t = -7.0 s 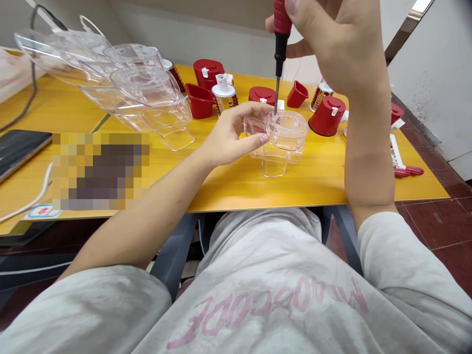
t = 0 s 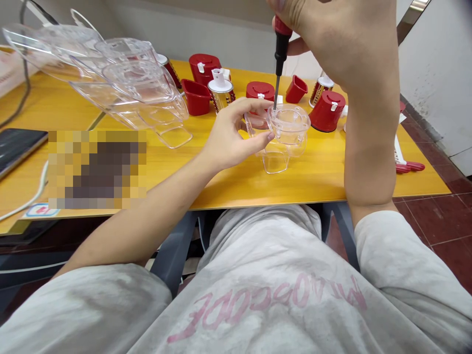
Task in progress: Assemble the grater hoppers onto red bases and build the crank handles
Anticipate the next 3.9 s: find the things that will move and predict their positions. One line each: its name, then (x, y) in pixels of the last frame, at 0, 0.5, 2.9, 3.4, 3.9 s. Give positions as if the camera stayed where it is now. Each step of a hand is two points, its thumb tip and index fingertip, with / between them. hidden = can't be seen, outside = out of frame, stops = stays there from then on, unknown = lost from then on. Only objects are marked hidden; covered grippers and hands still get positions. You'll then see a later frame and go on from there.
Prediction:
left hand: (276, 140)/(271, 109) (271, 138)/(272, 108) (233, 125)/(219, 121) (221, 121)/(219, 127) (236, 102)/(236, 100)

